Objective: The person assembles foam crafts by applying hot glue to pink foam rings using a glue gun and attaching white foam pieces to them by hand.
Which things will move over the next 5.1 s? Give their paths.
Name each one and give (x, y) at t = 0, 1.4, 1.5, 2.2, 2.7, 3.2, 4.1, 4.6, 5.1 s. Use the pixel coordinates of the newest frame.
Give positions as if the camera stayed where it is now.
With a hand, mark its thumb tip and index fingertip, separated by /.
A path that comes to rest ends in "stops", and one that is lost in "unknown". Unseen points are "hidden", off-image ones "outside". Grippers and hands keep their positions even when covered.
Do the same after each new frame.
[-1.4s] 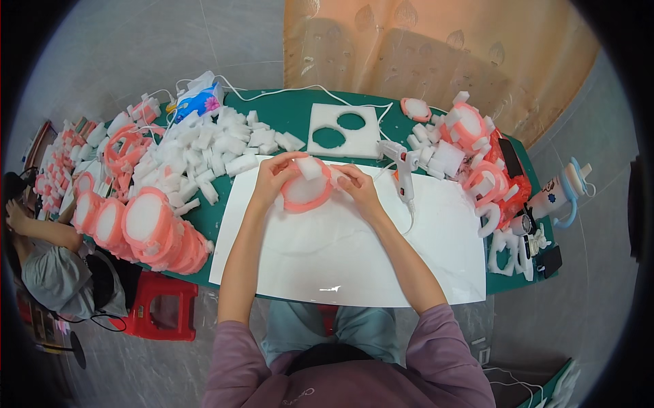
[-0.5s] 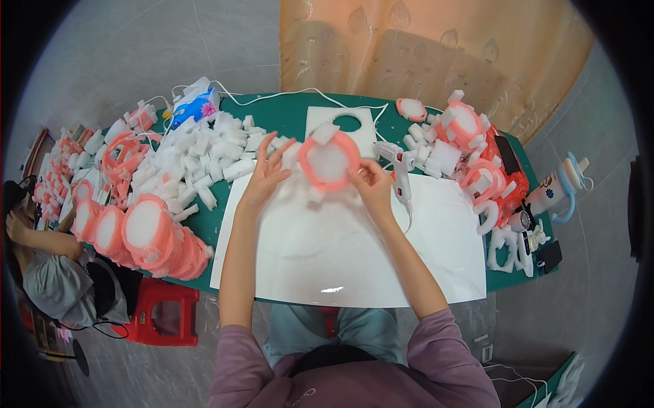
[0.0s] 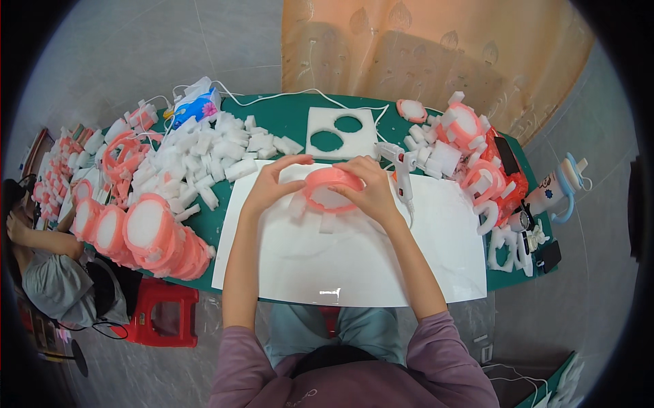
pink foam ring with white centre: (331, 190) (312, 178) (315, 178) (310, 179) (308, 177) (307, 177) (313, 175) stops
white hot glue gun: (400, 168) (405, 162) (384, 170) (366, 179) (366, 178) (368, 178) (405, 162) (394, 167) (394, 167)
left hand: (302, 188)/(309, 159) (300, 183)/(295, 170) (303, 184)/(297, 171) (303, 185)/(296, 173) (299, 183)/(294, 173) (299, 182)/(293, 171) (301, 180)/(295, 169) (304, 179)/(298, 168) (306, 175)/(301, 163)
right hand: (334, 190)/(338, 168) (394, 184)/(390, 174) (380, 196)/(377, 182) (363, 202)/(364, 196) (366, 203)/(369, 201) (368, 204)/(366, 201) (396, 176)/(400, 173) (414, 201)/(428, 195) (228, 233)/(212, 227)

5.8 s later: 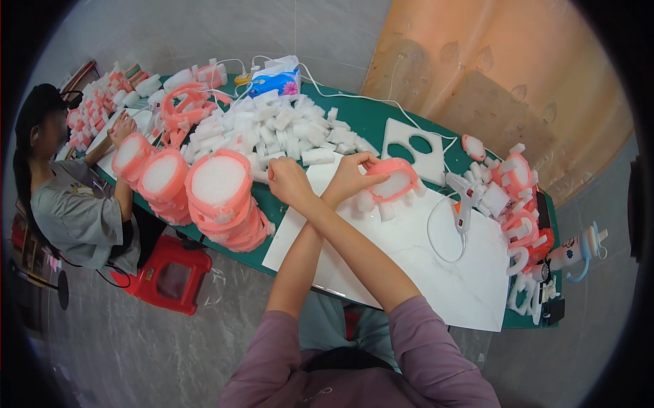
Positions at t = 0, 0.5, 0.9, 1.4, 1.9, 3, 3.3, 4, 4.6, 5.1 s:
pink foam ring with white centre: (391, 180) (392, 182) (392, 182) (404, 178) (392, 182) (393, 181) (392, 182) (392, 181) (393, 182) (382, 191)
white foam block: (274, 168) (282, 164) (291, 149) (311, 81) (363, 81) (250, 166) hidden hidden hidden hidden
white foam block: hidden hidden hidden hidden hidden hidden hidden (245, 183) (269, 171) (361, 128)
right hand: (276, 180)/(272, 173) (285, 166)/(276, 152) (283, 144)/(284, 131) (301, 82)/(305, 84) (373, 73)/(370, 73) (269, 174)/(265, 170) (270, 196)/(250, 193) (257, 187)/(253, 182) (268, 167)/(269, 163) (347, 126)/(340, 125)

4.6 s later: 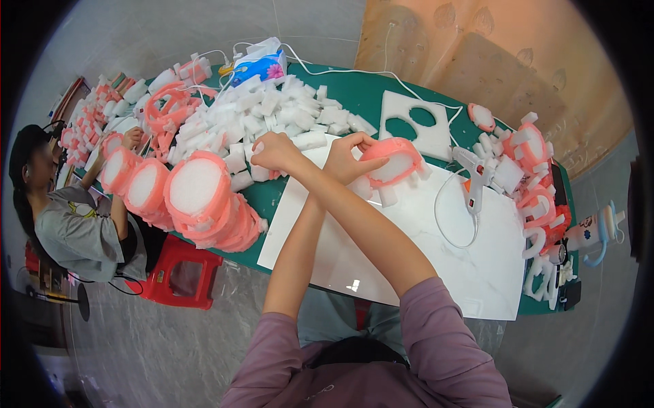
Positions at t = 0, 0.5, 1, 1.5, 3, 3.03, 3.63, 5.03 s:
pink foam ring with white centre: (391, 162) (380, 173) (386, 166) (386, 167) (380, 168) (379, 168) (379, 165) (381, 175)
white foam block: (257, 163) (340, 107) (436, 142) (420, 143) (398, 159) (398, 159) (385, 145) (395, 170)
left hand: (385, 163)/(379, 151) (375, 162)/(369, 147) (378, 170)/(372, 157) (377, 171)/(369, 157) (373, 168)/(366, 159) (373, 167)/(366, 158) (360, 153)/(360, 145) (372, 174)/(367, 163)
right hand: (254, 160)/(257, 154) (322, 108)/(317, 107) (444, 133)/(434, 131) (425, 158)/(425, 136) (406, 180)/(399, 151) (405, 179)/(398, 150) (388, 141)/(382, 135) (401, 173)/(395, 154)

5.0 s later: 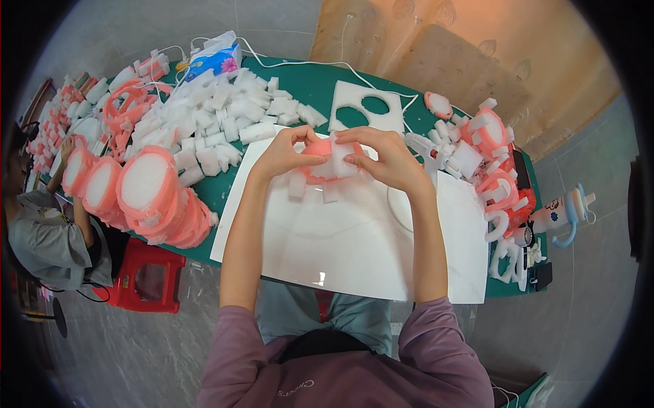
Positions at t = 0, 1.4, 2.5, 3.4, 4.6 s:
left hand: (320, 162)/(315, 151) (319, 166)/(326, 134) (317, 165)/(327, 140) (317, 168)/(334, 140) (318, 167)/(328, 144)

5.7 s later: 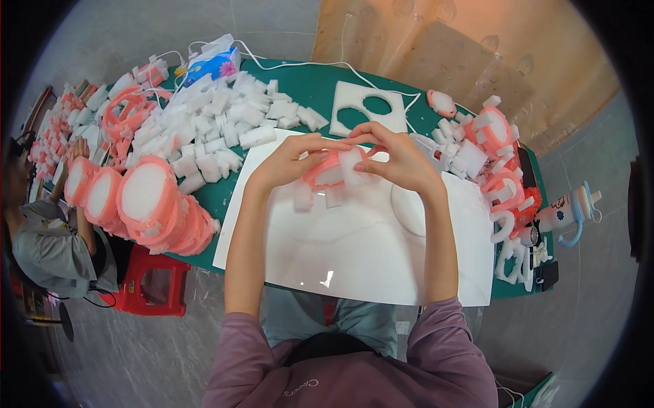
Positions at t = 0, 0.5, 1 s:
white foam block: (352, 166) (363, 166) (368, 160)
left hand: (320, 161)/(344, 149) (336, 157)/(359, 147) (336, 151)/(363, 142)
right hand: (358, 168)/(355, 137) (368, 168)/(365, 136) (371, 161)/(370, 130)

